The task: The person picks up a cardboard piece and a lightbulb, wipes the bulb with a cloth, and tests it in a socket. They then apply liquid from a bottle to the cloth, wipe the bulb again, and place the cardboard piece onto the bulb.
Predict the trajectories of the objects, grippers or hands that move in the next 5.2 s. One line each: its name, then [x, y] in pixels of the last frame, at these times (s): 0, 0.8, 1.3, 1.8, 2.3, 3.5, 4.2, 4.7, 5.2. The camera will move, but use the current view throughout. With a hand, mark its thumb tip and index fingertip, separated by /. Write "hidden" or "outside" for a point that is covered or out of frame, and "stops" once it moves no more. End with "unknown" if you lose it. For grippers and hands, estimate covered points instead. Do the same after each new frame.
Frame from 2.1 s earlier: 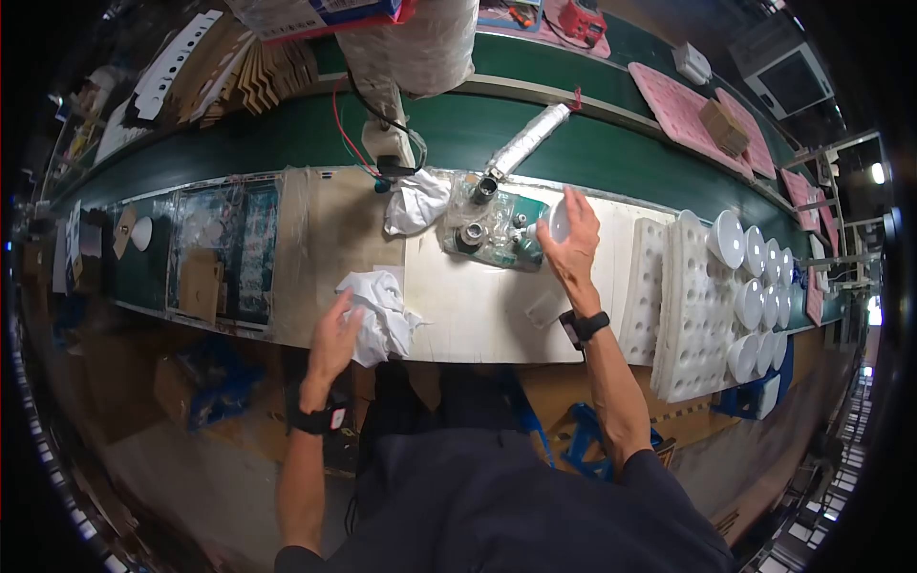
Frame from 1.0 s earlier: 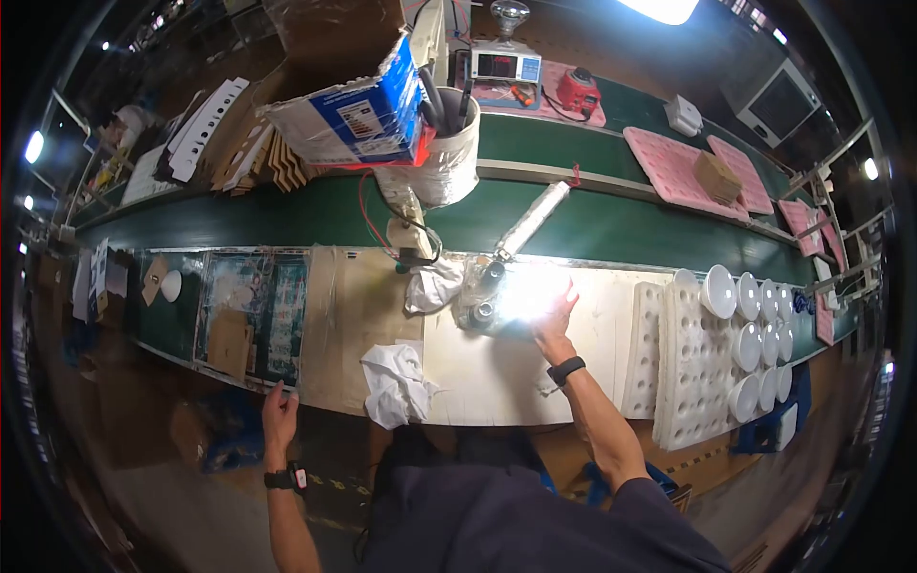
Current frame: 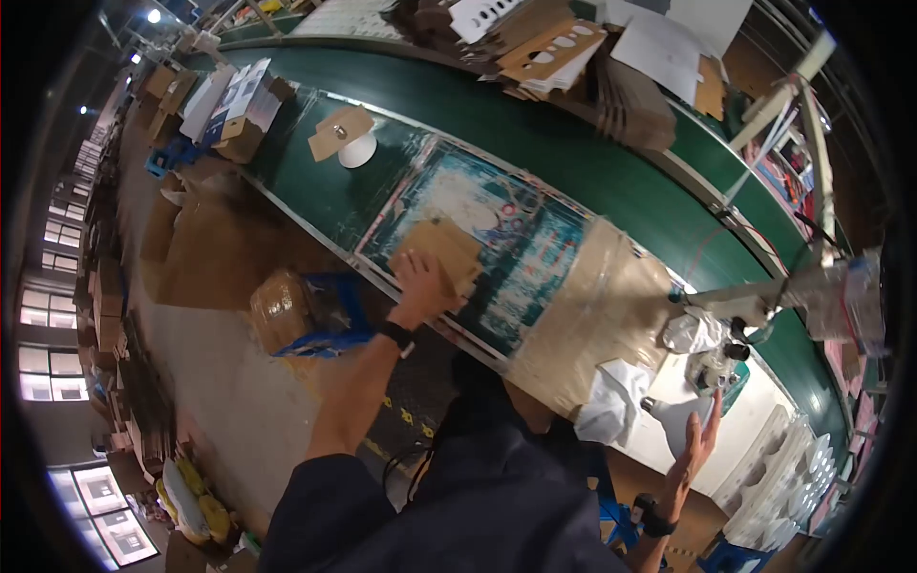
white reflector lightbulb: [683, 421] [518, 303] [463, 270] [423, 177] [409, 172] stops
white reflector lightbulb: hidden hidden hidden hidden hidden [818, 460] [787, 507] [693, 555] [671, 538]
cardboard insert with center hole: [437, 258] [412, 259] [404, 238] [405, 139] [388, 152] stops
left hand: [463, 301]/[429, 254] [411, 266]/[409, 272] [401, 266]/[401, 268] [402, 150]/[404, 146] [439, 221]/[439, 200] [646, 443]/[653, 412] [684, 514]/[710, 469] outside/[687, 502] outside/[656, 474]
right hand: [696, 415]/[717, 389] [529, 281]/[545, 270] [474, 239]/[472, 229] [495, 234]/[477, 242] [618, 446]/[611, 438] [811, 446]/[821, 452] [787, 514]/[794, 477] [707, 559]/[691, 489] [694, 497]/[685, 475]

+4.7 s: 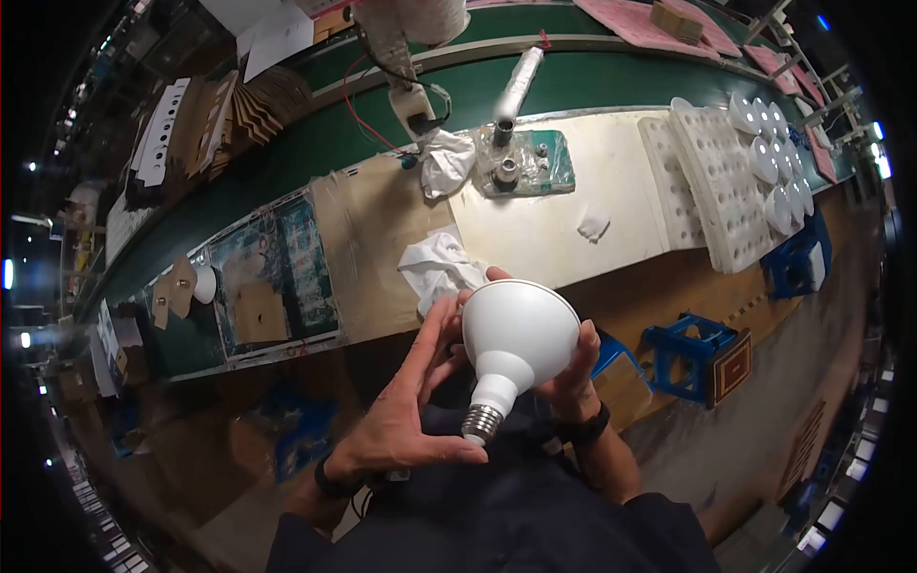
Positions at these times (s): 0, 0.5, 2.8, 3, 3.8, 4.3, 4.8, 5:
white reflector lightbulb: [514, 341] [472, 348] [678, 366] [678, 366] [541, 287] [531, 293] [521, 300] [533, 295]
translucent plastic squeeze bottle: hidden hidden [765, 151] [781, 181] [660, 284] [632, 256] stops
left hand: [492, 462]/[446, 295] [418, 418]/[418, 301] [702, 370]/[671, 355] [707, 370]/[658, 362] [550, 306]/[486, 289] unknown
right hand: [599, 322]/[494, 275] [563, 273]/[537, 266] [761, 151]/[762, 144] [776, 189]/[781, 182] [653, 289]/[651, 269] [624, 258]/[624, 248] [630, 265]/[630, 250] [628, 265]/[628, 249]

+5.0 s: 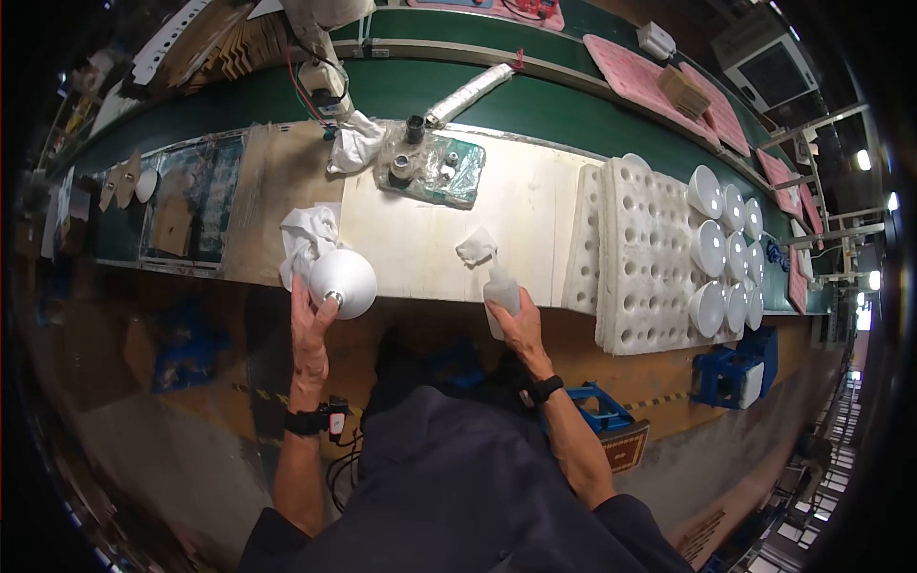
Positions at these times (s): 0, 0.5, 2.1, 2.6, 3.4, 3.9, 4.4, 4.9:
white reflector lightbulb: [341, 284] [366, 278] [456, 340] [411, 247] [440, 234] [464, 231] [468, 236] [465, 238]
small white sponge pad: [476, 248] [476, 248] [476, 248] [473, 247] [488, 240] [486, 239] [481, 227] [477, 237]
translucent plastic squeeze bottle: [502, 302] [546, 350] hidden hidden hidden hidden hidden hidden
left hand: [331, 302]/[307, 263] [356, 296]/[324, 262] [453, 354]/[407, 333] [419, 259]/[385, 230] [438, 265]/[438, 238] [466, 264]/[467, 238] [466, 270]/[475, 243] [463, 273]/[471, 245]
right hand: [489, 301]/[501, 286] [529, 360]/[551, 335] [670, 380]/[662, 379] [479, 248]/[490, 230] [491, 250]/[496, 234] [501, 248]/[499, 232] [487, 247]/[476, 230] [483, 263]/[472, 245]

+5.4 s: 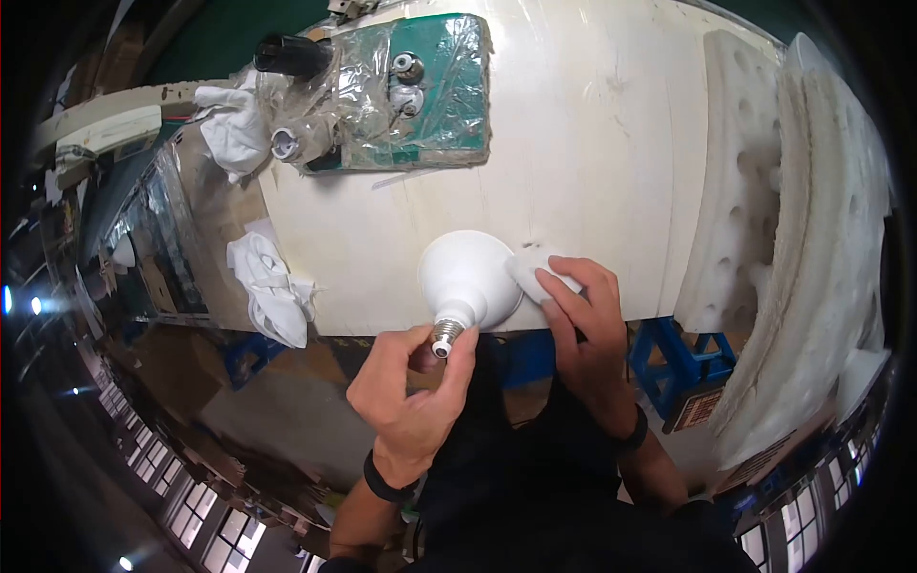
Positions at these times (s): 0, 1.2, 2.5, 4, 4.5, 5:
white reflector lightbulb: [467, 284] [421, 283] [311, 393] [262, 310] [272, 299] [242, 296]
crumpled white cloth: [271, 286] [271, 286] [271, 286] [320, 290] [370, 301] [350, 318]
small white sponge pad: [539, 274] [489, 293] [577, 253] stops
left hand: [456, 335]/[430, 318] [408, 329]/[385, 316] [305, 457]/[276, 444] [275, 345]/[279, 326] [286, 338]/[272, 325] [228, 314]/[217, 310]
right hand: [553, 303]/[539, 271] [486, 323]/[470, 293] [357, 299]/[323, 258] [261, 281]/[281, 274] [392, 319]/[366, 291] [367, 332]/[337, 310]

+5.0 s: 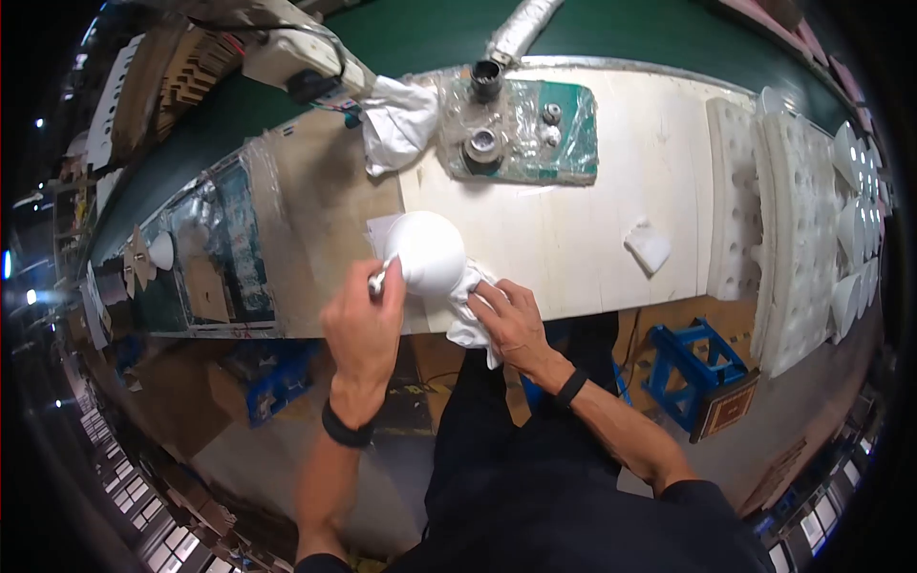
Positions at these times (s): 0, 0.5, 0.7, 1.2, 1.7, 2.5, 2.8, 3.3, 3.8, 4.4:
white reflector lightbulb: [423, 255] [416, 421] [466, 447] [544, 403] [611, 315] [538, 267] [541, 266] [546, 267] [544, 268] [440, 275]
crumpled white cloth: [473, 309] [470, 242] [470, 242] [470, 242] [470, 242] [470, 242] [470, 242] [470, 242] [470, 242] [448, 234]
small white sponge pad: [648, 246] [648, 246] [648, 246] [648, 246] [648, 246] [648, 246] [633, 257] [574, 265] [598, 270] [609, 261]
left hand: [399, 273]/[383, 270] [413, 496]/[350, 490] [433, 532]/[385, 551] [485, 495]/[468, 478] [522, 380]/[497, 308] [530, 311]/[524, 282] [531, 313]/[523, 281] [533, 308]/[528, 280] [518, 309]/[508, 283] [433, 291]/[425, 271]
right hand: [491, 319]/[473, 295] [528, 324]/[497, 273] [604, 401]/[472, 342] [638, 321]/[484, 312] [676, 247]/[572, 249] [637, 267]/[642, 248] [629, 260]/[637, 241] [561, 266]/[566, 256] [588, 269]/[595, 256] [473, 269]/[467, 237]

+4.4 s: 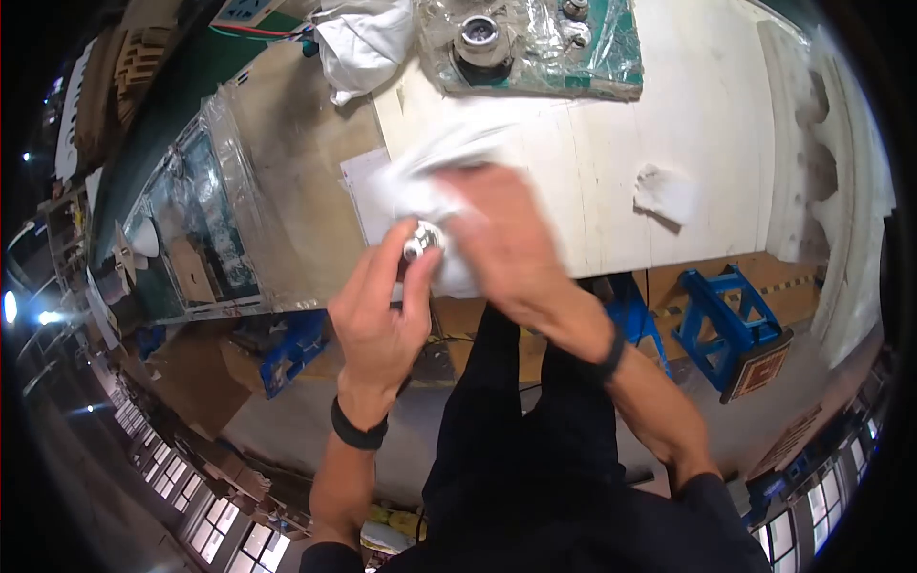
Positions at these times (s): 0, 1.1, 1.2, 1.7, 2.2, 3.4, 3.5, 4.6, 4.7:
white reflector lightbulb: [430, 229] [668, 353] [714, 266] [605, 2] outside [200, 293] [184, 341] [145, 311] [150, 300]
cardboard insert with center hole: [189, 272] [189, 272] [189, 272] [189, 272] [189, 272] [157, 362] [159, 394] [134, 312] [139, 302]
crumpled white cloth: [441, 169] [503, 222] stops
left hand: [423, 253]/[407, 225] [527, 447]/[538, 425] [590, 356]/[614, 300] [394, 337]/[367, 301] [203, 282]/[186, 281] [148, 379]/[164, 372] [163, 398]/[179, 391] [138, 319]/[135, 315] [142, 308]/[138, 303]
right hand: [479, 216]/[467, 171] [749, 290]/[634, 222] [784, 207]/[683, 154] [589, 32]/outside outside [169, 304]/[198, 182] [153, 350]/[174, 258] [194, 289]/[188, 255] [196, 272]/[189, 240]

